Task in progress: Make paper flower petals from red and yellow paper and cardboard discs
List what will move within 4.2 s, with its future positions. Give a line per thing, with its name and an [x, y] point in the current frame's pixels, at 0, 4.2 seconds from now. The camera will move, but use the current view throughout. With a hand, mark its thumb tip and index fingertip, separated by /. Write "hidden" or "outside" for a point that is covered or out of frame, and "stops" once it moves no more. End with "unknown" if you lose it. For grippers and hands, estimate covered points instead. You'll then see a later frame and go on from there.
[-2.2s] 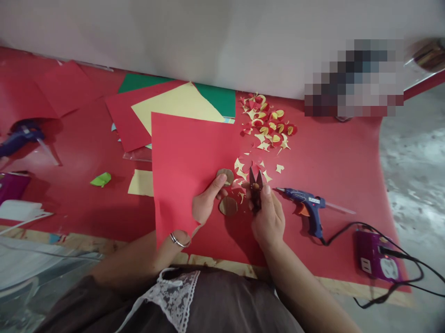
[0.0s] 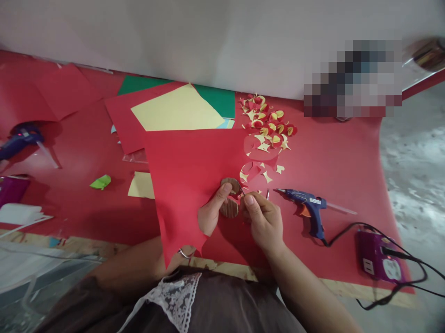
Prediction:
small metal thread snips: [244, 195] [255, 192]
right hand: [246, 194]/[243, 215] [244, 197]/[245, 202]

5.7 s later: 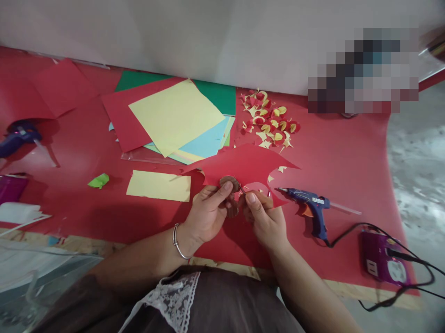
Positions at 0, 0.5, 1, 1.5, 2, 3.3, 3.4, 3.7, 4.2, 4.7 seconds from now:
red paper sheet with scalloped edge: [240, 165] [238, 167] [240, 165] [244, 176] [244, 173] [238, 165] [236, 161] [241, 151] [237, 149] [235, 163]
smaller cardboard disc: [229, 184] [228, 184] [229, 184] [230, 187] [221, 178] [234, 192] [234, 192] [234, 193] [232, 194] [231, 198]
left hand: [236, 184]/[230, 191] [236, 183]/[229, 196] [236, 183]/[226, 200] [240, 185]/[214, 204] [229, 178]/[217, 190] [244, 192]/[237, 201] [245, 194]/[238, 202] [244, 194]/[238, 201] [244, 198]/[238, 201] [241, 205]/[237, 206]
right hand: [248, 193]/[243, 213] [248, 192]/[243, 212] [248, 191]/[244, 210] [249, 191]/[249, 211] [245, 201]/[248, 220] [255, 193]/[257, 215] stops

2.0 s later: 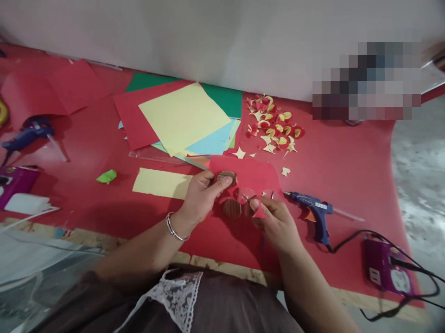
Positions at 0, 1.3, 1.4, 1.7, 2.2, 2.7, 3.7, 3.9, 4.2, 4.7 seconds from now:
red paper sheet with scalloped edge: [249, 174] [243, 166] [242, 162] [247, 152] [243, 150] [241, 164] [252, 189] [255, 184] [255, 180] [252, 185]
small metal thread snips: [248, 199] [256, 197] [256, 197] [255, 197] [253, 198] [250, 200] [266, 199] [270, 198] [259, 194] [254, 197]
smaller cardboard disc: [226, 179] [239, 193] [239, 193] [238, 194] [236, 194] [235, 198] [243, 203] [246, 203] [239, 194] [238, 193]
left hand: [235, 178]/[221, 190] [248, 193]/[241, 202] [249, 195]/[241, 203] [249, 195]/[242, 202] [248, 198]/[242, 202] [245, 205]/[240, 206] [254, 214]/[244, 203] [258, 212]/[247, 197] [251, 201]/[242, 195] [250, 199]/[243, 196]
right hand: [249, 201]/[251, 221] [259, 194]/[260, 216] [260, 195]/[259, 216] [258, 195]/[258, 216] [256, 196]/[256, 215] [252, 201]/[257, 218] [248, 200]/[253, 203] [254, 199]/[258, 203] [258, 200]/[255, 207] [255, 201]/[257, 214]

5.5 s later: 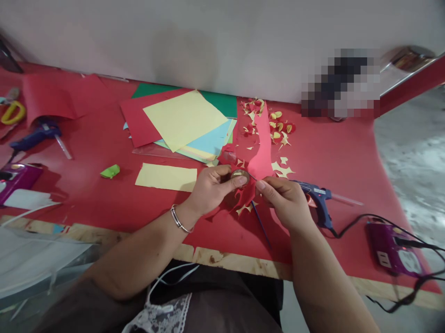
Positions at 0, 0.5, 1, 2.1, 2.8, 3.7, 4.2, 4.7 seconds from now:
red paper sheet with scalloped edge: [259, 165] [253, 171] [251, 172] [250, 176] [251, 175] [246, 175] stops
left hand: [253, 180]/[243, 184] [251, 184]/[239, 190] [251, 185]/[240, 191] [251, 183]/[241, 186] [250, 181]/[241, 188] [243, 184]/[232, 189] [244, 189]/[237, 193] [241, 190]/[238, 193]

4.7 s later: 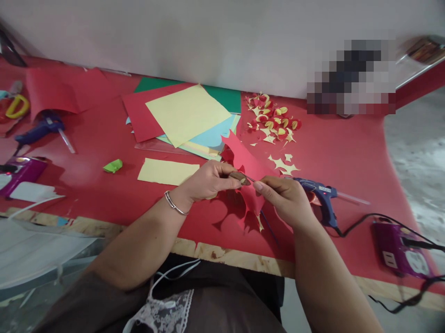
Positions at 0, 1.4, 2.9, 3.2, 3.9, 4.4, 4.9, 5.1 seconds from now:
red paper sheet with scalloped edge: [250, 173] [247, 175] [215, 128] [213, 131] [210, 137] stops
small metal thread snips: [251, 181] [264, 169] [256, 172] [251, 179] [258, 189] [258, 191] stops
smaller cardboard disc: [238, 177] [232, 175] [196, 148] [207, 152] [235, 164] [230, 175] stops
left hand: [244, 186]/[242, 189] [237, 181]/[238, 186] [203, 127]/[202, 133] unknown
right hand: [253, 183]/[262, 200] [264, 172]/[266, 189] [253, 173]/[260, 186] [247, 182]/[257, 188] [254, 191]/[262, 198] [255, 193]/[263, 197] [256, 195]/[263, 197] [257, 196]/[263, 197]

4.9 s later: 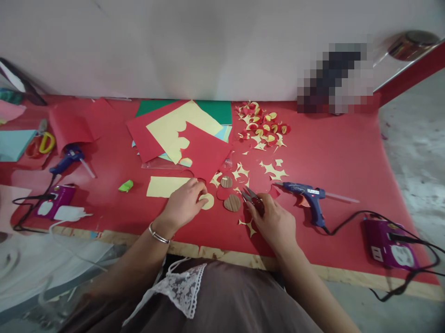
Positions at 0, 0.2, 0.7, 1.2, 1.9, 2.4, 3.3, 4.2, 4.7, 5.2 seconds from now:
small metal thread snips: [252, 199] [253, 199] [251, 199] hidden hidden hidden hidden [245, 189] stops
yellow paper circle: [207, 201] [206, 202] [228, 188] [233, 191] [233, 193] [236, 195] [239, 193] [233, 196] [235, 200] [232, 195]
left hand: [204, 199]/[203, 197] [207, 198]/[203, 200] [238, 192]/[220, 185] [238, 187]/[233, 190] [241, 198]/[236, 196] [240, 195]/[238, 199] [242, 194]/[243, 191] [235, 204]/[236, 190] [233, 193]/[234, 187] [236, 197]/[235, 193]
right hand: [249, 201]/[257, 201] [251, 203]/[257, 202] [255, 203]/[259, 198] [243, 198]/[238, 197] [242, 196]/[241, 198] [241, 196]/[242, 199] [242, 195]/[245, 203] [241, 198]/[245, 206] [245, 200]/[248, 207] [246, 198]/[243, 199]

